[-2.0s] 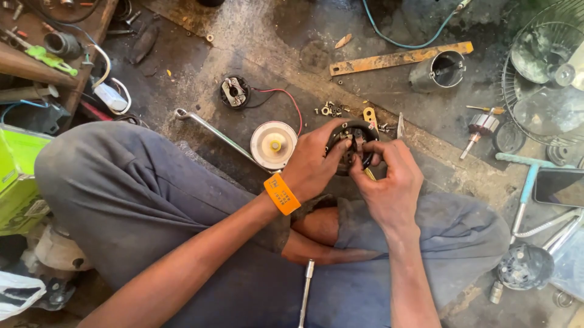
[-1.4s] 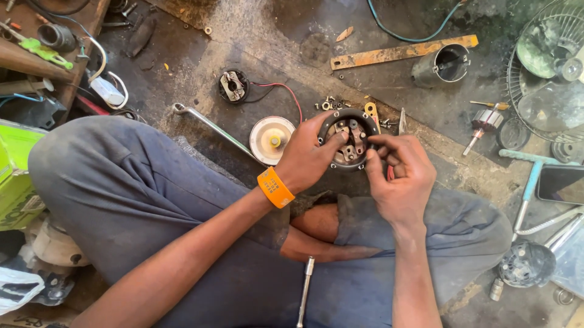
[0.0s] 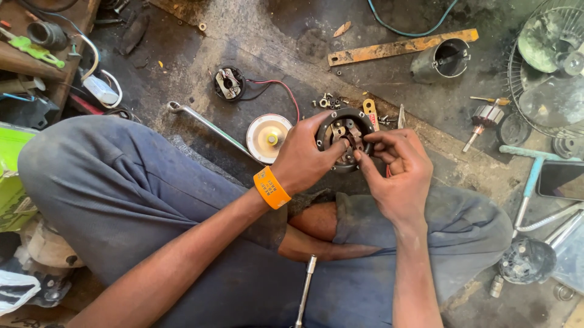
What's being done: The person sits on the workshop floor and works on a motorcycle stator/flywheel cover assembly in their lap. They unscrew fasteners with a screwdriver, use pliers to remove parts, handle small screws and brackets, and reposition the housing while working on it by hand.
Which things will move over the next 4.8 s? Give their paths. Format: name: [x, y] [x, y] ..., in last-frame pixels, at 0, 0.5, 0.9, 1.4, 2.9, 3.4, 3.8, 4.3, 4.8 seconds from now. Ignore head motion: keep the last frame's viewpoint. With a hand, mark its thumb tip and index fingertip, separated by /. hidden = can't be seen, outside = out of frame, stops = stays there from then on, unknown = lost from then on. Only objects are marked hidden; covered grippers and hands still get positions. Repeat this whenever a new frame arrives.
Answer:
round black housing with metal contacts: [346, 139] [353, 142] [346, 135] [351, 105] [269, 184] [251, 165] [254, 163] [298, 184] [334, 185]
left hand: [347, 142]/[347, 125] [352, 136]/[352, 123] [350, 131]/[351, 122] [350, 97]/[350, 93] [257, 162]/[273, 177] [236, 145]/[253, 140] [243, 151]/[262, 140] [297, 175]/[309, 162] [331, 181]/[345, 160]
right hand: [358, 155]/[368, 136] [361, 151]/[367, 136] [356, 147]/[361, 131] [361, 117]/[365, 102] [339, 183]/[370, 158] [332, 170]/[362, 143] [327, 165]/[353, 141] [357, 167]/[370, 147] [348, 207]/[377, 171]

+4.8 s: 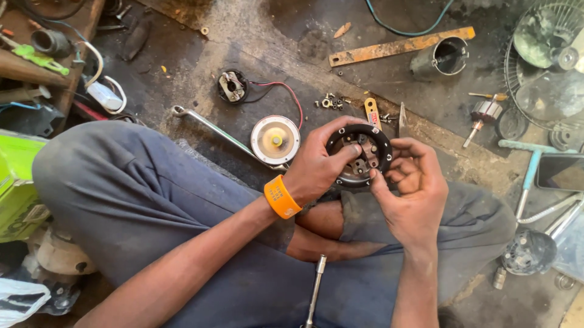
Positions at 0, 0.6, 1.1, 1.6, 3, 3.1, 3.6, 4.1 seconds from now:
round black housing with metal contacts: [359, 155] [341, 166] [322, 152] [325, 130] [316, 143] [315, 143] [322, 141] [323, 137]
yellow-handled screwdriver: [358, 175] [358, 175] [355, 165] [404, 154] [383, 149] [398, 148] [381, 145] [381, 149]
left hand: [357, 151]/[368, 133] [339, 168]/[342, 141] [325, 158]/[327, 133] [333, 138]/[332, 110] [311, 133]/[324, 130] [311, 133]/[323, 131] [322, 148]/[326, 127] [326, 138]/[326, 122]
right hand: [371, 173]/[395, 141] [369, 178]/[386, 156] [353, 176]/[361, 168] [397, 160]/[405, 148] [375, 146]/[376, 142] [388, 142]/[388, 141] [362, 145]/[374, 137] [359, 145]/[373, 139]

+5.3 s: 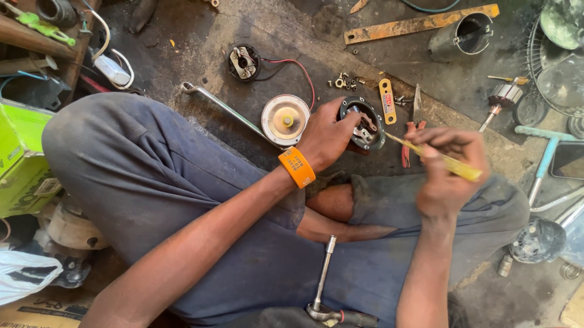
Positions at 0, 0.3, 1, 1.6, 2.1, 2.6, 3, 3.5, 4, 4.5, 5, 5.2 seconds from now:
round black housing with metal contacts: [361, 125] [366, 139] [370, 150] [371, 164] [368, 165] [372, 160] [362, 155] [363, 154] [358, 160] stops
yellow-handled screwdriver: [434, 157] [422, 158] [407, 168] [404, 170] [400, 170] [414, 171] [410, 167] [399, 166] [383, 166] [385, 167] [396, 168] [396, 168]
left hand: [359, 111]/[367, 120] [366, 113]/[372, 127] [372, 111]/[380, 137] [373, 154]/[364, 145] [370, 156]/[361, 147] [376, 145]/[389, 141] [362, 143]/[375, 143] [370, 191]/[374, 121] [370, 190]/[358, 153] [371, 190]/[357, 156] [373, 191]/[360, 151] [373, 193]/[362, 150]
right hand: [426, 141]/[436, 143] [401, 141]/[392, 132] [378, 157]/[378, 140] [384, 164]/[376, 145] [382, 163]/[373, 147] [396, 163]/[386, 146] [380, 158]/[387, 139] [369, 158]/[374, 147] [363, 161]/[369, 153] stops

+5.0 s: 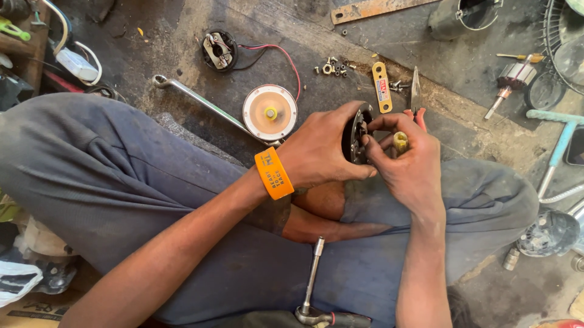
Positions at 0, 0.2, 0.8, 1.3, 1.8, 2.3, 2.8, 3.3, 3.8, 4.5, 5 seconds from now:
round black housing with metal contacts: [358, 134] [356, 134] [348, 120] [352, 119] [353, 117] [353, 116] [348, 109] [341, 105] [344, 107] [344, 96] [362, 99]
yellow-handled screwdriver: [400, 144] [400, 144] [419, 136] [418, 137] [408, 131] [413, 127] [442, 117] [432, 119] [423, 115] [402, 108] [405, 100]
left hand: [372, 171]/[358, 126] [372, 172]/[360, 124] [354, 122]/[362, 110] [358, 131]/[370, 102] [357, 126]/[371, 98] [347, 117]/[370, 95] [347, 115]/[365, 85] [341, 110]/[354, 87] [346, 112]/[359, 89] [347, 105]/[354, 82] [365, 105]/[372, 83]
right hand: [366, 139]/[371, 130] [364, 138]/[369, 129] [389, 123]/[385, 116] [381, 129]/[391, 117] [367, 127]/[383, 111] [377, 117]/[386, 106] [460, 99]/[443, 87] [446, 114]/[445, 113] [430, 105]/[429, 107] [402, 104]/[403, 95] [400, 90]/[403, 83]

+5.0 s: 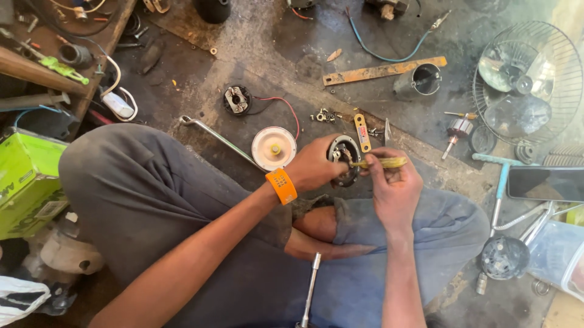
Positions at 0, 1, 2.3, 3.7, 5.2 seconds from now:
round black housing with metal contacts: [344, 160] [346, 162] [345, 157] [353, 154] [341, 137]
yellow-handled screwdriver: [374, 163] [381, 156] [376, 170] [352, 169] [368, 153]
left hand: [347, 165]/[351, 149] [343, 145]/[341, 165] [346, 142]/[350, 152] [345, 138]/[352, 151] [353, 152]/[337, 121]
right hand: [370, 157]/[372, 151] [384, 147]/[384, 139] [364, 151]/[359, 149] [357, 168]/[363, 149] [364, 154]/[370, 146]

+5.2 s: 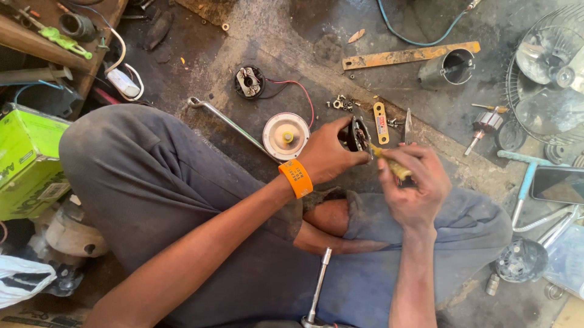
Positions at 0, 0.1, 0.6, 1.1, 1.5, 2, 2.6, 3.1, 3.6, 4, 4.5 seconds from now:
round black housing with metal contacts: [357, 138] [355, 136] [357, 135] [360, 135] [370, 143] [382, 153] [381, 155] [379, 160] stops
yellow-handled screwdriver: [387, 159] [381, 162] [390, 160] [427, 161] [437, 155] [411, 163] [417, 168] [414, 168] [415, 166] [420, 165] [435, 172]
left hand: [369, 156]/[353, 119] [367, 159]/[352, 121] [366, 156]/[360, 128] [369, 158]/[362, 117] [373, 169]/[375, 124] [379, 179]/[391, 131] [390, 186]/[386, 142] [388, 189]/[381, 143] [387, 186]/[381, 142] [379, 188]/[386, 138] [362, 180]/[387, 139]
right hand: [382, 160]/[389, 151] [376, 164]/[379, 154] [386, 168]/[383, 157] [426, 161]/[430, 153] [418, 146]/[416, 144] [396, 145]/[388, 139] [388, 155]/[396, 138] [386, 157]/[392, 142] [394, 152]/[392, 142] [396, 153]/[398, 140] [409, 162]/[415, 146]

